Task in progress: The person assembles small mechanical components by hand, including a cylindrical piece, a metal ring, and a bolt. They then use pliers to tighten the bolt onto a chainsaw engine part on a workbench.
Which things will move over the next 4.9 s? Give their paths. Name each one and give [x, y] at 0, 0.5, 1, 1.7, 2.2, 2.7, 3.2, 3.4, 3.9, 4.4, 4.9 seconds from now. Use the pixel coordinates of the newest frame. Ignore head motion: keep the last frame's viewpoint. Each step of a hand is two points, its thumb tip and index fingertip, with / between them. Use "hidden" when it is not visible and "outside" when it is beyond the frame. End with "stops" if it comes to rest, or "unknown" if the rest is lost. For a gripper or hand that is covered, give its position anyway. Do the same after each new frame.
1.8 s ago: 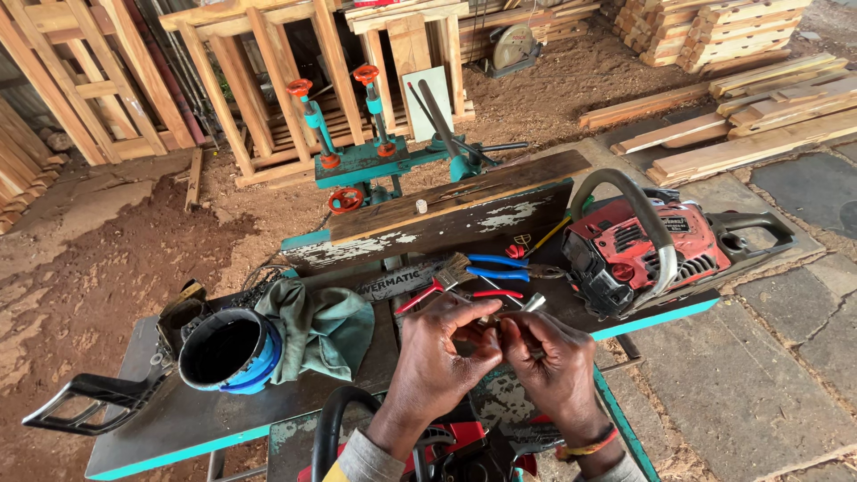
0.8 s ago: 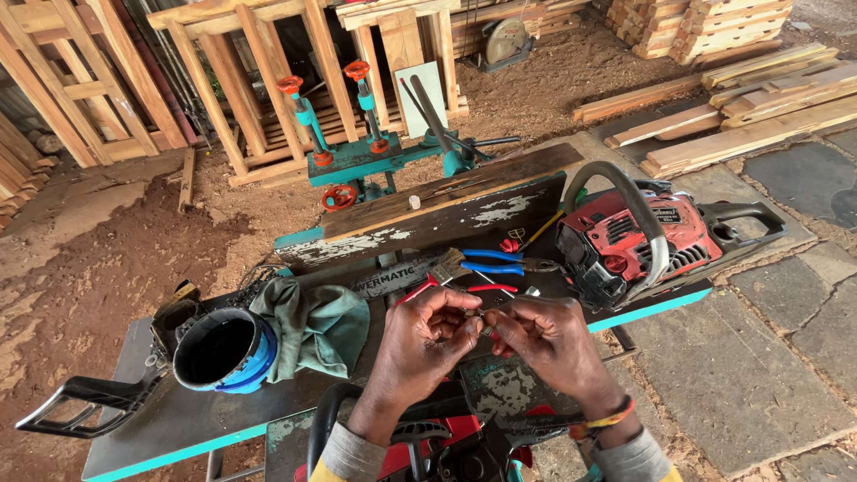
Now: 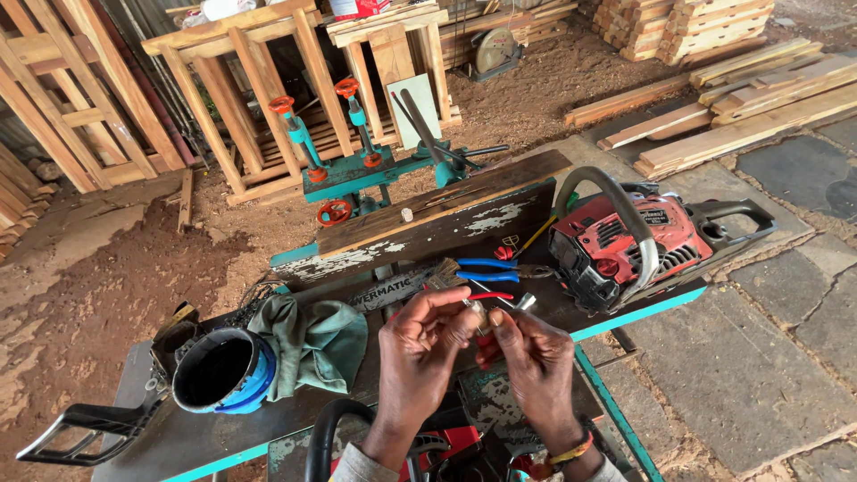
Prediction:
small cylindrical metal fuel filter: [478, 312] [468, 301] [462, 298] [466, 299] [460, 301] [448, 293] [454, 296] [458, 306] [463, 318] [468, 345] [462, 311]
left hand: [474, 318]/[469, 292] [473, 315]/[466, 278] [463, 312]/[460, 277] [465, 315]/[462, 279] [456, 312]/[457, 277] [431, 298]/[437, 266] [443, 309]/[445, 269] [448, 313]/[457, 274] [457, 331]/[458, 282] [462, 350]/[470, 314] [459, 326]/[460, 286]
right hand: [498, 321]/[484, 326] [489, 312]/[475, 314] [482, 315]/[482, 317] [485, 305]/[486, 312] [486, 305]/[484, 311] [472, 320]/[465, 283] [476, 316]/[469, 292] [470, 329]/[472, 278] [476, 348]/[472, 294] [469, 363]/[485, 328] [484, 330]/[476, 297]

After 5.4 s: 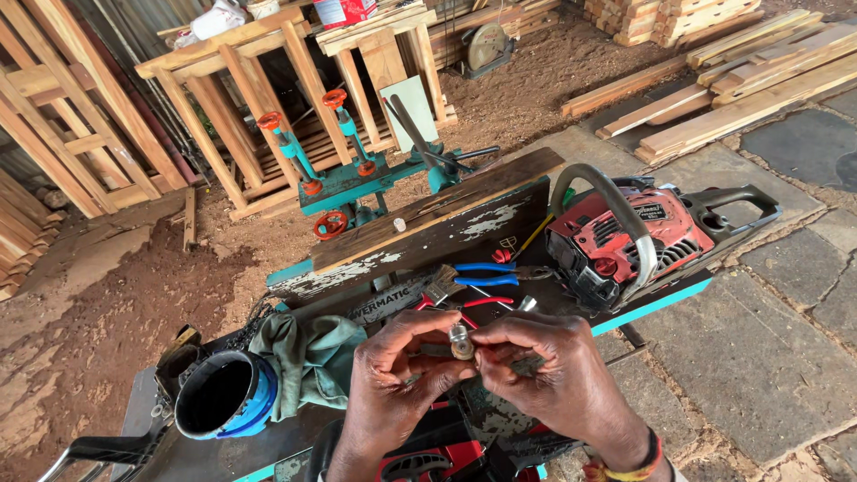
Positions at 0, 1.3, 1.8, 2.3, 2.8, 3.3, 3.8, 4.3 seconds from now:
small cylindrical metal fuel filter: [461, 341] [481, 358] [485, 352] [485, 363] [476, 373] [461, 376] [473, 367] [487, 369]
left hand: [466, 369]/[456, 316] [488, 380]/[477, 340] [487, 377]/[483, 329] [487, 384]/[486, 338] [481, 396]/[480, 355] [480, 398]/[459, 350] [485, 387]/[476, 341] [486, 385]/[493, 343]
right hand: [483, 364]/[478, 338] [496, 362]/[487, 352] [499, 346]/[488, 344] [499, 369]/[500, 355] [484, 376]/[493, 366] [497, 372]/[485, 360] [504, 378]/[493, 370] [506, 366]/[501, 371]

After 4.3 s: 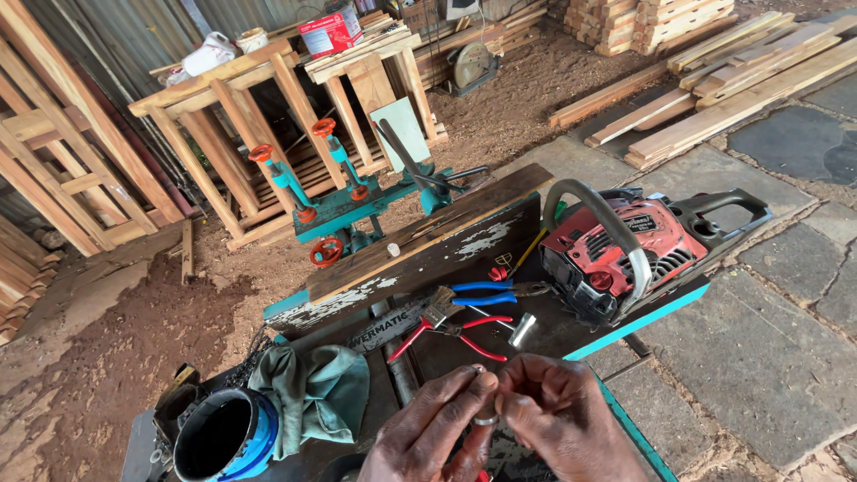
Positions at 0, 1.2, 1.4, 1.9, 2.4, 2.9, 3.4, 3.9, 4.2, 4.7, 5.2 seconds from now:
small cylindrical metal fuel filter: [485, 406] [478, 426] [482, 423] [476, 399] [476, 398] [481, 399] [481, 410] [479, 415] [482, 419] [486, 410] [482, 416]
left hand: [485, 423]/[488, 379] [489, 435]/[485, 399] [489, 434]/[487, 394] [485, 425]/[479, 371] [482, 425]/[479, 368] [482, 441]/[482, 364] [478, 437]/[476, 382] [481, 445]/[479, 393] [478, 448]/[478, 393] [484, 434]/[493, 377] [481, 432]/[477, 386]
right hand: [505, 400]/[500, 405] [501, 426]/[490, 424] [504, 416]/[493, 420] [501, 397]/[491, 404] [497, 405]/[488, 399] [489, 420]/[476, 404] [504, 410]/[488, 390] [496, 419]/[491, 402] [494, 424]/[501, 405] [499, 410]/[505, 398] [494, 421]/[491, 401]

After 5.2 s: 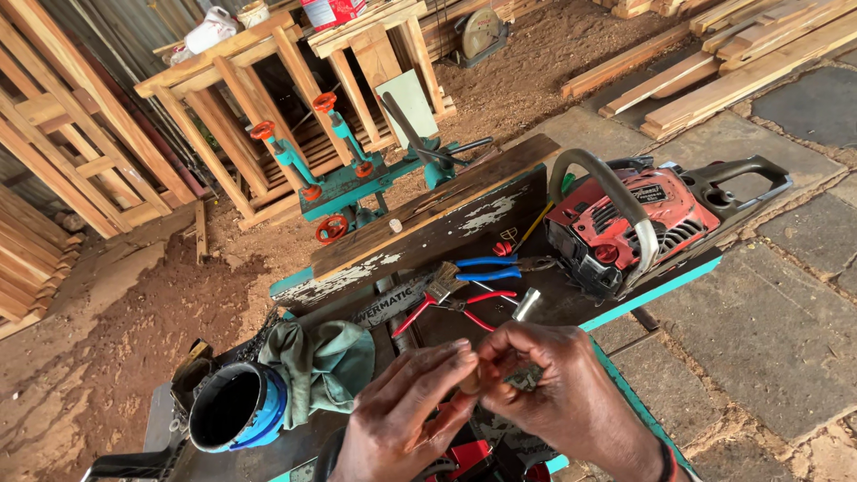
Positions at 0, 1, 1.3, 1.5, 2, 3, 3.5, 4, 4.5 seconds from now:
small cylindrical metal fuel filter: [471, 380] [428, 393] [423, 394] [426, 394] [420, 392] [440, 379] [446, 378] [460, 392] [463, 402]
left hand: [471, 396]/[466, 351] [442, 407]/[418, 373] [442, 405]/[416, 372] [448, 410]/[416, 369] [441, 415]/[415, 371] [449, 401]/[436, 346] [449, 412]/[426, 355] [447, 428]/[439, 371] [460, 436]/[445, 387]
right hand: [484, 386]/[482, 366] [454, 376]/[448, 372] [450, 383]/[442, 370] [456, 391]/[441, 381] [451, 406]/[430, 358] [469, 386]/[452, 351] [473, 398]/[451, 343] [482, 406]/[477, 372] [471, 419]/[487, 377]

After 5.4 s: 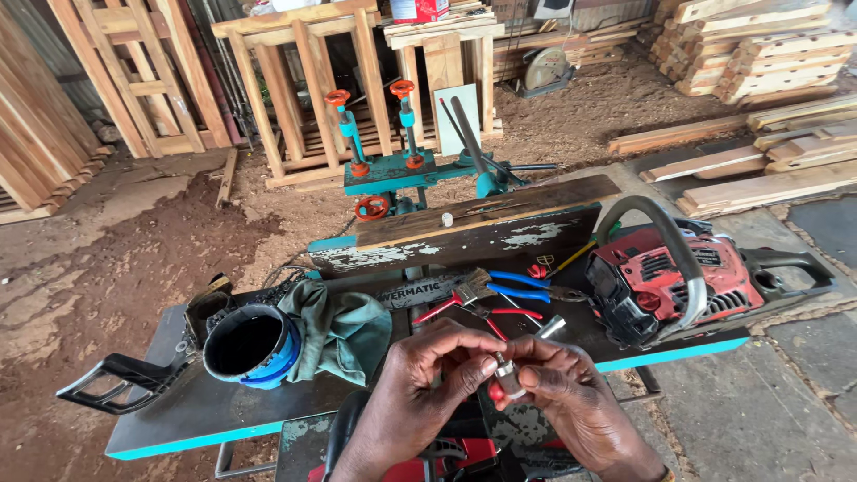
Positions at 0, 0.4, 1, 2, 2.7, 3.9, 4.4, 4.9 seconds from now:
small cylindrical metal fuel filter: [509, 380] [501, 366] [601, 395] [597, 467] [581, 472] [574, 467] [566, 477] [581, 469]
left hand: [489, 363]/[501, 349] [483, 356]/[484, 354] outside outside outside outside outside outside
right hand: [531, 369]/[501, 356] [529, 382]/[510, 351] [625, 417]/[614, 396] [616, 478]/[595, 457] outside/[583, 461] [590, 479]/[580, 462] outside/[568, 468] [593, 472]/[581, 457]

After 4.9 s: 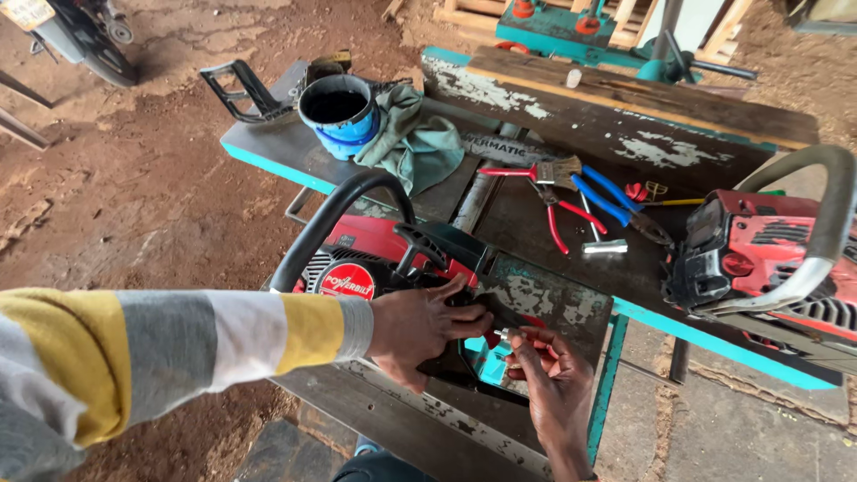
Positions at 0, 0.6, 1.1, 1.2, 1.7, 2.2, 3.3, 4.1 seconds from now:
left hand: [419, 393]/[413, 345] [417, 379]/[412, 349] [416, 373]/[403, 347] [413, 368]/[408, 346] [414, 373]/[393, 344] [410, 371]/[404, 359] [408, 359]/[413, 338] [417, 378]/[397, 340]

